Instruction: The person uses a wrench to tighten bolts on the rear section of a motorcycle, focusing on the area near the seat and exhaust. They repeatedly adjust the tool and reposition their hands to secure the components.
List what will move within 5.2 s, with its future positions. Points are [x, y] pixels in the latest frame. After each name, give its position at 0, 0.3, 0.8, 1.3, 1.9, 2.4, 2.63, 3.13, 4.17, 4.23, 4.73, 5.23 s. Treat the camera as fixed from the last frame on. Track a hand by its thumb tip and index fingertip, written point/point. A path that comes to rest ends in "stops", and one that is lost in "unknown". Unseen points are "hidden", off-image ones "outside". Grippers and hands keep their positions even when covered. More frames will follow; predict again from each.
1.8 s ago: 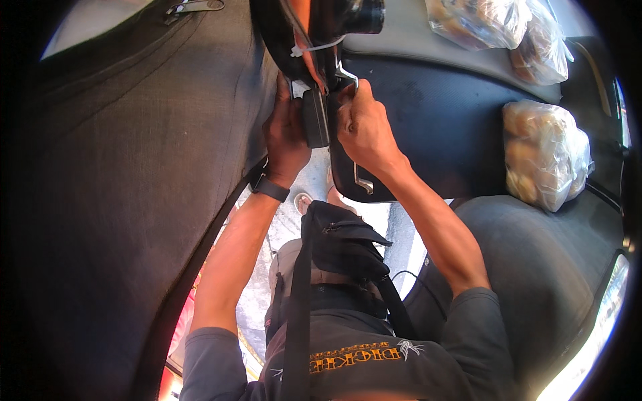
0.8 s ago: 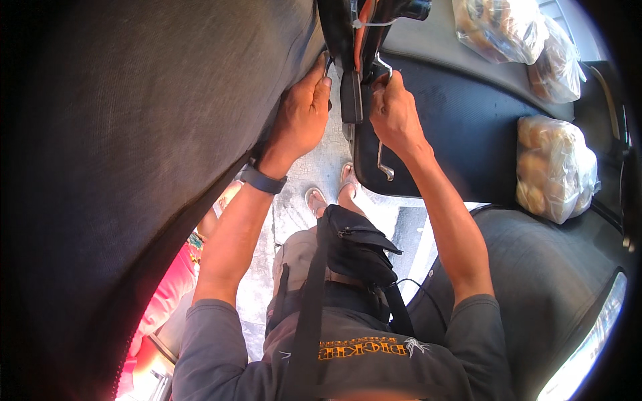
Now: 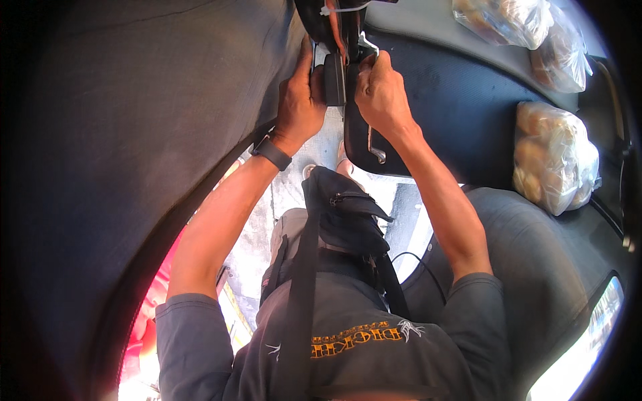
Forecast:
long silver offset box wrench: [372, 98] [375, 103] [377, 103] [398, 123] [479, 67] [342, 54] [332, 59] [325, 69] [342, 105] [335, 89] hidden hidden
small silver combination wrench: [313, 56] hidden hidden hidden hidden [280, 19] [273, 27] [277, 45] hidden hidden hidden hidden
black canvas door flap with window and white stripes: [140, 130] [140, 130] [140, 130] [140, 130] [140, 130] [140, 130] [140, 130] [140, 130] [140, 130] [140, 130] [188, 95] [253, 61]
left hand: [320, 74]/[307, 36] [324, 73]/[307, 35] [330, 64]/[306, 32] [310, 66]/[302, 43] [289, 15]/[311, 17] [269, 10]/[296, 1] [260, 20]/[290, 12] [274, 28]/[292, 24] [279, 17]/[318, 29] [294, 12]/[324, 17] unknown
right hand: [363, 64]/[372, 70] [366, 64]/[373, 70] [368, 65]/[370, 67] [395, 107]/[386, 102] [476, 90]/[462, 83] [373, 62]/[370, 73] [364, 69]/[363, 79] [357, 80]/[362, 91] [366, 17]/[348, 29] [370, 9]/[349, 19] unknown

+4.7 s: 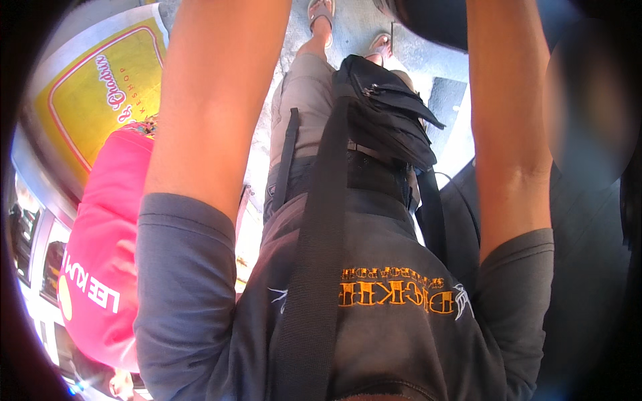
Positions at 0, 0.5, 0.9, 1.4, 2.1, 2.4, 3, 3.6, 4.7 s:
black canvas door flap with window and white stripes: [65, 119] [96, 12] hidden hidden hidden hidden hidden hidden hidden

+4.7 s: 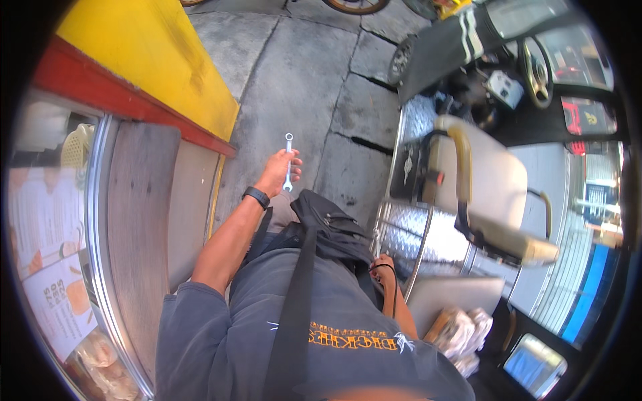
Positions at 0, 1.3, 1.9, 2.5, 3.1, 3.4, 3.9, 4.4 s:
long silver offset box wrench: hidden outside [178, 2] [117, 39] [82, 102] [69, 132] [63, 169] [83, 224]
small silver combination wrench: [289, 162] outside [175, 3] [115, 42] [80, 109] [68, 138] [65, 174] [85, 227]
left hand: [292, 151]/[297, 152] [241, 19]/[235, 30] [187, 24]/[195, 26] [131, 47]/[133, 53] [57, 161]/[56, 166] [69, 178]/[68, 190] [67, 173]/[67, 185] [71, 172]/[69, 186]
right hand: [375, 258]/[374, 258] outside outside [119, 33]/[121, 34] [80, 100]/[83, 97] [67, 129]/[69, 129] [60, 168]/[63, 168] [79, 224]/[82, 223]

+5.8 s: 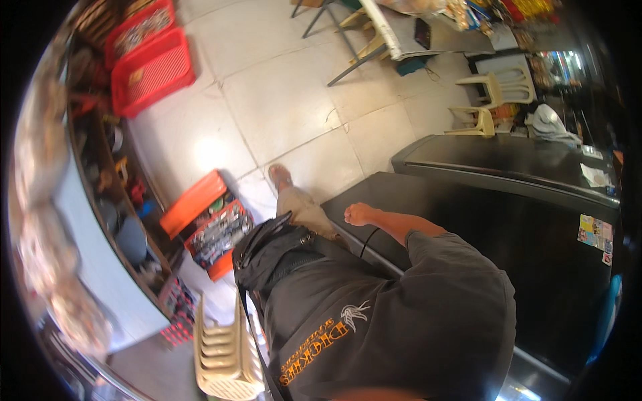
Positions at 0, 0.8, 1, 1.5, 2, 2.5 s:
left hand: [253, 321]/[249, 325] [321, 114]/[312, 110] [379, 79]/[372, 82] [473, 91]/[468, 91] [505, 114]/[500, 115] [508, 114]/[502, 117]
right hand: [346, 219]/[347, 217] [411, 143]/[407, 144] [446, 122]/[449, 122] [539, 136]/[542, 141] [564, 157]/[562, 161] [561, 146]/[557, 150]

